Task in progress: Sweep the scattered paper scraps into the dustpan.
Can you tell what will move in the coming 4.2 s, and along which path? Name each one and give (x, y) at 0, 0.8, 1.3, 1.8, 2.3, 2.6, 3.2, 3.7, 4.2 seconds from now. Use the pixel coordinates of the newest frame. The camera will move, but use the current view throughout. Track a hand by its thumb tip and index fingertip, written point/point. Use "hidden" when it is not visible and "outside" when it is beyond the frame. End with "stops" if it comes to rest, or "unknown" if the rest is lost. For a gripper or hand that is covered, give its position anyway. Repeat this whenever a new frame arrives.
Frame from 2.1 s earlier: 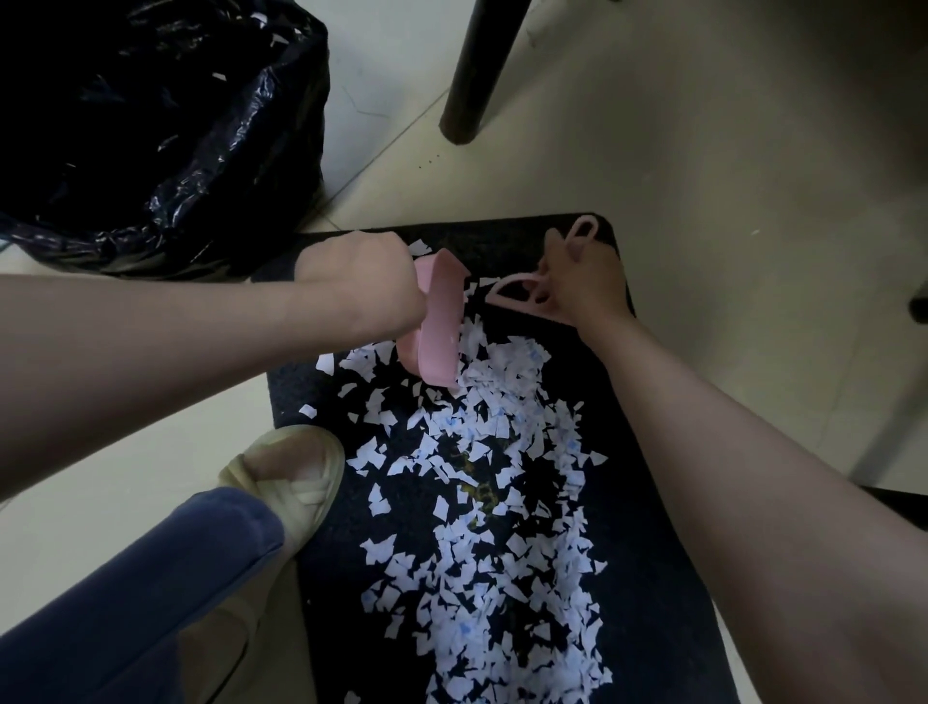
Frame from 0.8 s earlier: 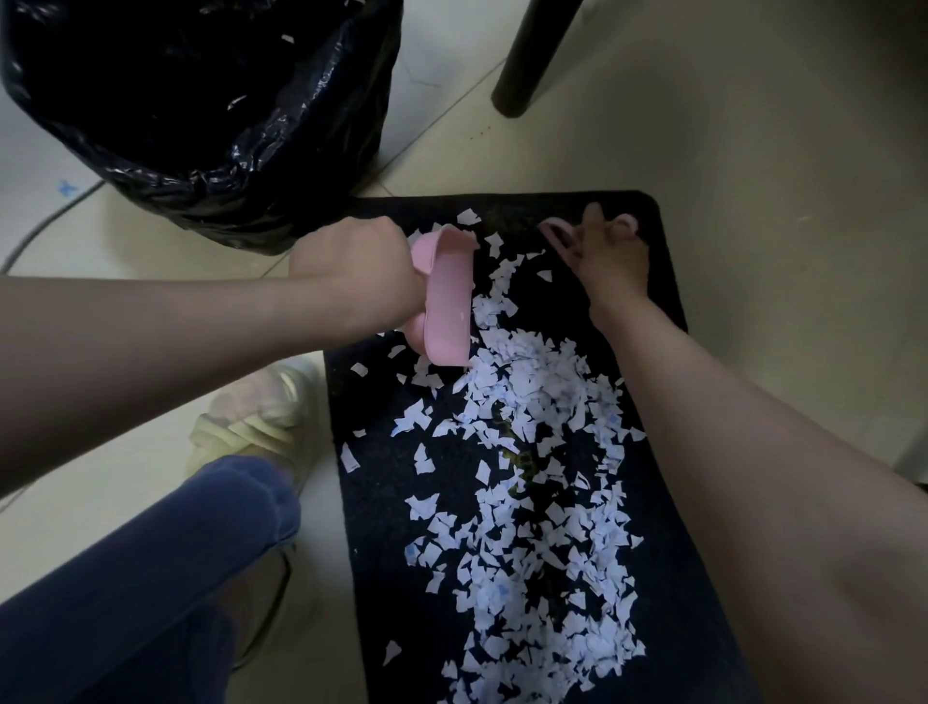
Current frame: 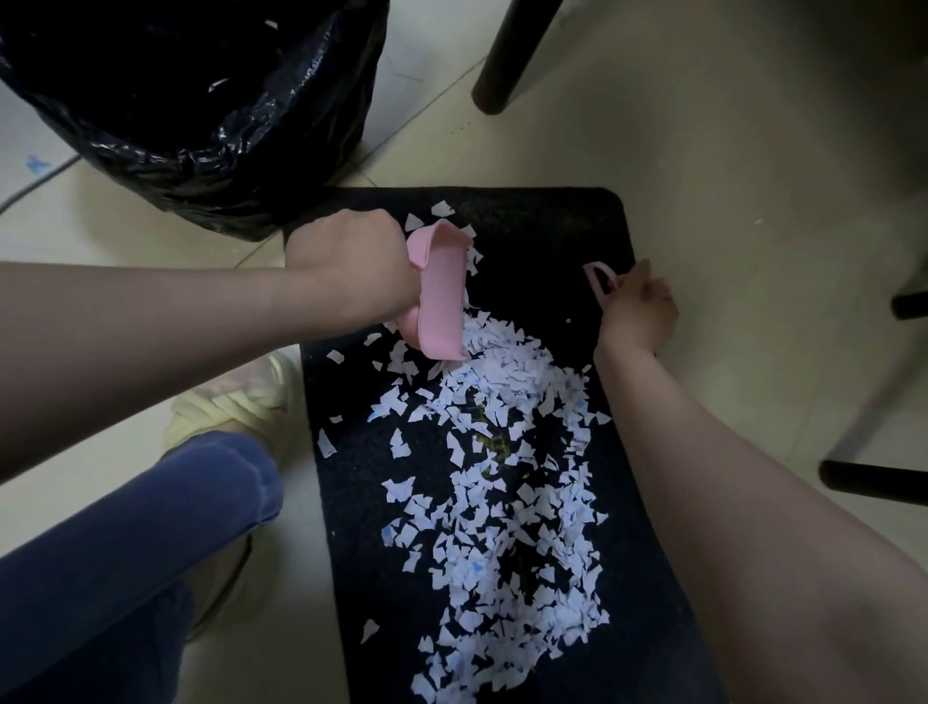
pink dustpan: (439, 290) (379, 261) (364, 256) (352, 255) (360, 254) (350, 250) (328, 245) (312, 243) (309, 236)
small pink hand brush: (605, 284) (509, 268) (467, 233) (448, 214) (468, 196) (472, 257) (453, 247) (416, 246) (443, 200)
pile of white paper scraps: (502, 491) (486, 468) (480, 455) (475, 453) (467, 456) (473, 460) (470, 461) (467, 456) (459, 457)
left hand: (399, 264)/(394, 266) (327, 237)/(331, 232) (312, 232)/(316, 230) (298, 231)/(304, 230) (307, 227)/(311, 225) (298, 227)/(303, 227) (270, 221)/(270, 226) (256, 218)/(254, 226) (253, 212)/(253, 218)
right hand: (639, 271)/(623, 279) (537, 215)/(517, 252) (476, 196)/(476, 225) (457, 184)/(457, 214) (478, 158)/(483, 190) (481, 208)/(468, 237) (462, 200)/(462, 234) (425, 208)/(433, 239) (520, 141)/(451, 161)

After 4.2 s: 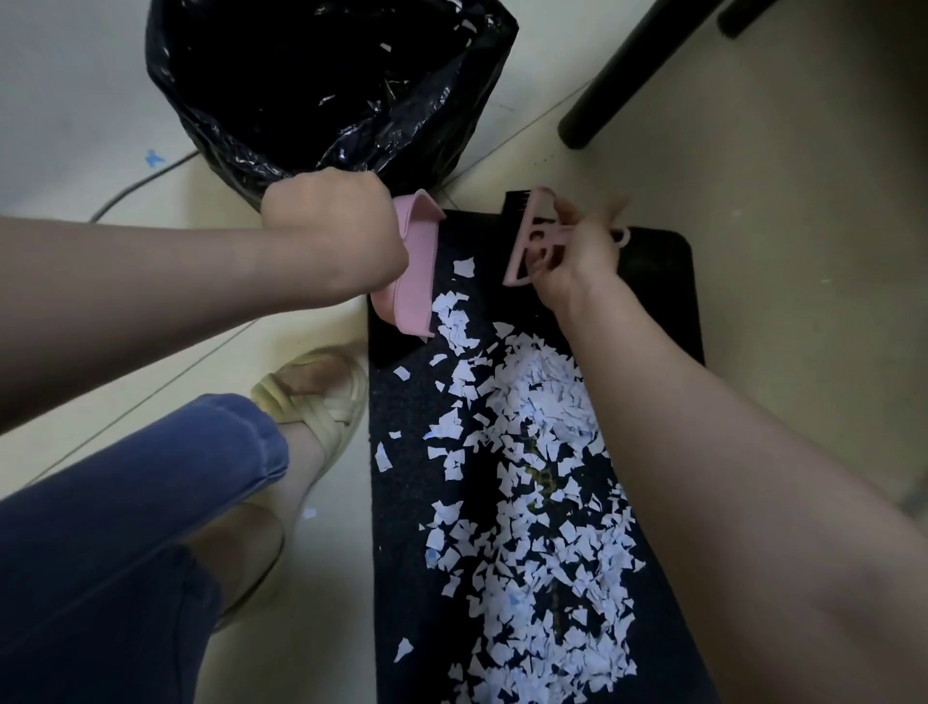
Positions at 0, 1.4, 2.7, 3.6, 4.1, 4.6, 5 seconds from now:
pink dustpan: (415, 264) (385, 269) (342, 295) (335, 299) (355, 298) (376, 298) (385, 309)
small pink hand brush: (534, 237) (501, 277) (450, 269) (438, 280) (437, 314) (471, 288) (497, 263)
pile of white paper scraps: (536, 501) (524, 505) (511, 511) (502, 521) (501, 528) (519, 527) (523, 528)
left hand: (368, 237)/(366, 242) (345, 233)/(338, 237) (349, 212)/(337, 222) (351, 266)/(360, 242) unknown
right hand: (622, 190)/(549, 201) (537, 235)/(527, 262) (487, 230)/(465, 262) (470, 241)/(452, 280) (470, 269)/(456, 310) (515, 245)/(490, 278) (541, 229)/(513, 260)

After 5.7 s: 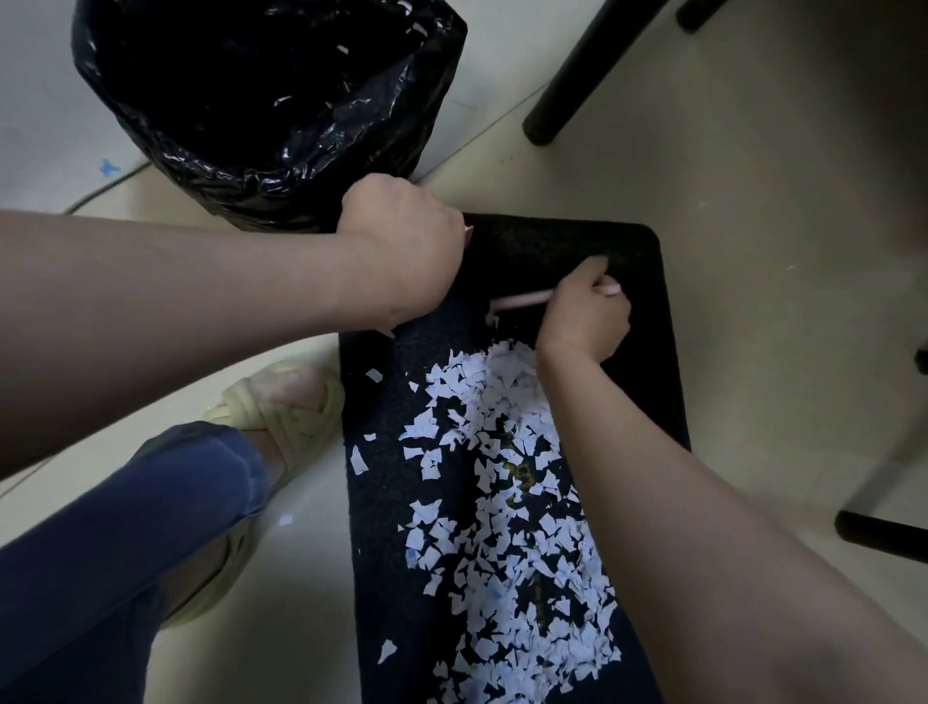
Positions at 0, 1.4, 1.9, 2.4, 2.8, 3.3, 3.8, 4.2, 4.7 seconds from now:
pink dustpan: (389, 331) hidden hidden (451, 233) (455, 236) (458, 239) (460, 240) (364, 323) (443, 227)
small pink hand brush: (531, 299) (524, 354) (500, 376) (493, 384) (473, 340) (485, 349) (502, 362) (494, 286) (497, 269)
pile of white paper scraps: (515, 508) (503, 535) (497, 547) (489, 547) (484, 548) (486, 547) (492, 549) (498, 541) (499, 544)
right hand: (604, 258)/(566, 287) (590, 326)/(554, 348) (566, 341)/(529, 359) (568, 346)/(528, 370) (532, 318)/(495, 339) (551, 317)/(514, 340) (576, 327)/(538, 345) (556, 252)/(520, 280) (550, 238)/(515, 269)

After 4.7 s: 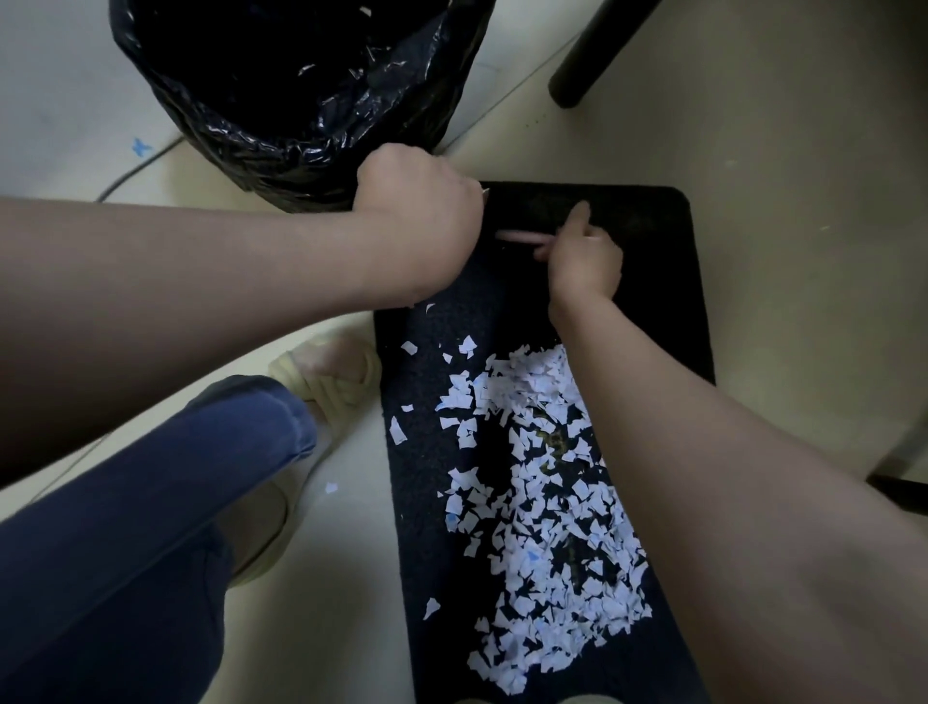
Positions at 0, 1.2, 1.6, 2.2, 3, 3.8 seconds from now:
pink dustpan: (484, 195) (507, 206) (513, 212) (498, 204) (494, 210) (490, 207)
small pink hand brush: (531, 238) (540, 254) (537, 260) (526, 332) (503, 351) (476, 333)
pile of white paper scraps: (542, 501) (542, 501) (542, 501) (540, 513) (533, 509) (551, 469)
left hand: (432, 199)/(437, 216) (500, 194)/(461, 226) (500, 203)/(470, 236) (478, 194)/(448, 219) (465, 187)/(453, 202) (430, 190)/(432, 197)
right hand: (586, 204)/(548, 237) (596, 225)/(562, 259) (594, 232)/(562, 262) (595, 275)/(562, 306) (564, 285)/(532, 329) (531, 282)/(506, 322)

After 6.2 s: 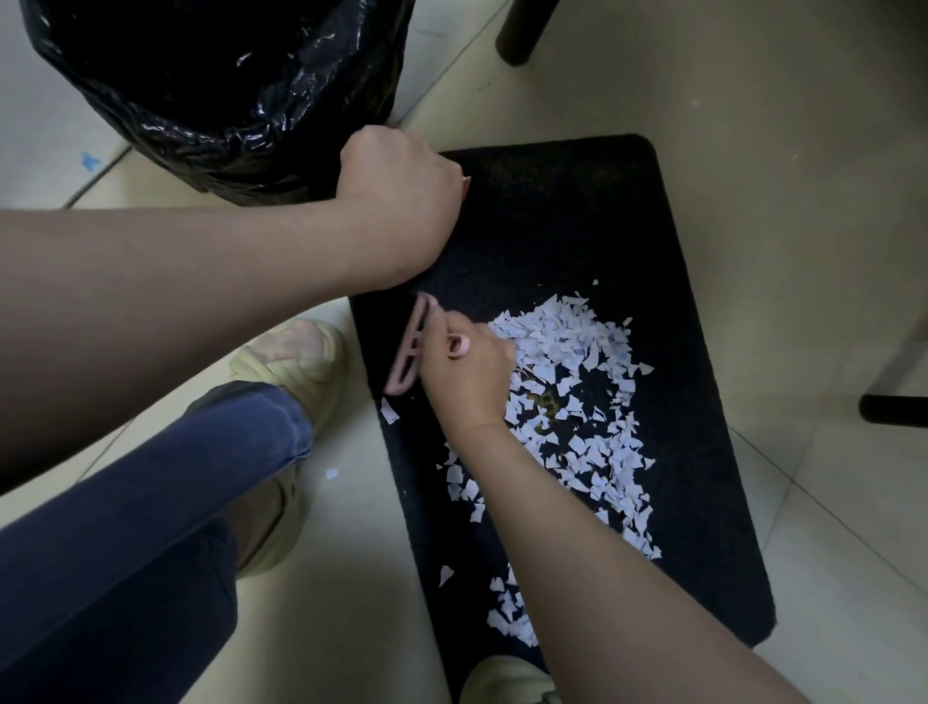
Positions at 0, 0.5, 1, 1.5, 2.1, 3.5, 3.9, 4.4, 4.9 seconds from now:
pink dustpan: hidden hidden (398, 289) (390, 357) (452, 350) (392, 438) (407, 437) (432, 454) (415, 493)
small pink hand brush: (413, 344) (445, 359) (457, 398) (509, 416) (483, 438) (392, 546) (434, 518) (479, 518) (472, 496)
pile of white paper scraps: (558, 428) (564, 430) (576, 458) (595, 474) (612, 479) (588, 513) (590, 519) (592, 510) (596, 499)
right hand: (441, 302)/(421, 348) (475, 318)/(455, 355) (465, 358)/(453, 392) (520, 379)/(505, 401) (494, 398)/(492, 425) (405, 510)/(400, 512) (434, 531)/(430, 521) (487, 500)/(482, 517) (497, 464)/(486, 462)

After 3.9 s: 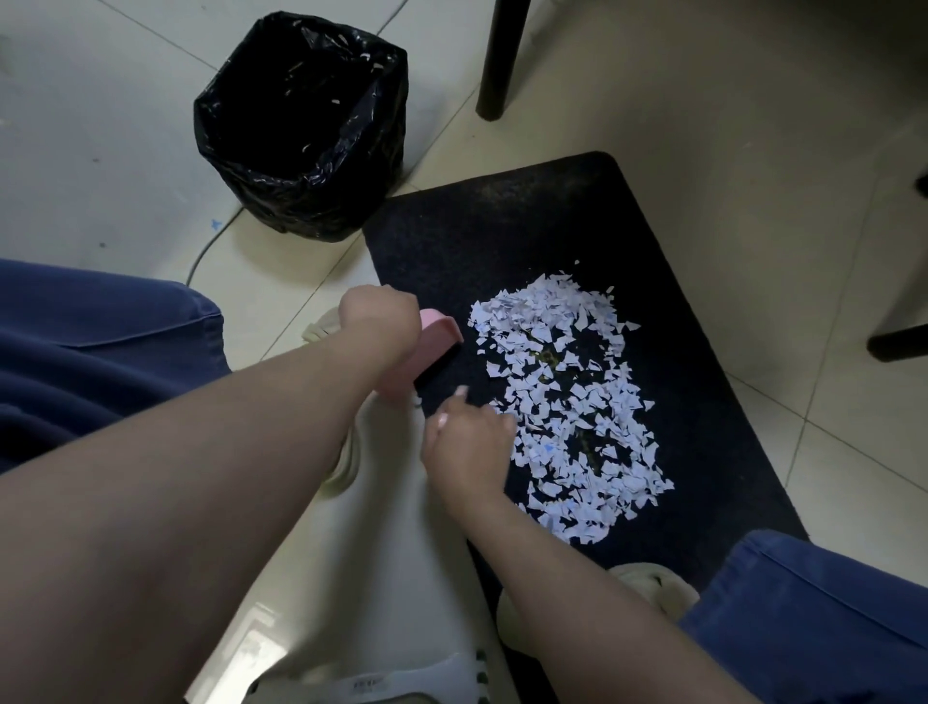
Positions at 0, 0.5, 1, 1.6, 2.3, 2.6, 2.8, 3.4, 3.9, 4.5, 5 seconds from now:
pink dustpan: (420, 351) (435, 350) (427, 384) (444, 429) (446, 441) (448, 445) (447, 444) (447, 448) (455, 476) (486, 475) (485, 474)
small pink hand brush: (447, 414) (483, 418) (478, 407) (501, 407) (506, 440) (495, 468) (518, 430) (529, 454) (543, 462) (547, 459) (549, 469)
pile of white paper scraps: (566, 404) (570, 403) (576, 400) (582, 400) (585, 410) stops
left hand: (385, 321)/(390, 314) (421, 339)/(408, 343) (408, 367)/(417, 349) (426, 404)/(431, 387) (439, 411)/(443, 385) (437, 414)/(443, 386) (440, 411)/(444, 389) (442, 415)/(447, 391) (464, 428)/(462, 414) (477, 441)/(486, 408) (472, 431)/(481, 408)
right hand: (445, 414)/(447, 423) (486, 400)/(487, 420) (492, 374)/(489, 385) (506, 401)/(506, 403) (513, 432)/(511, 435) (492, 456)/(503, 464) (524, 424)/(522, 426) (530, 428)/(528, 436) (554, 437)/(549, 444) (559, 462)/(554, 460) (563, 467)/(558, 466)

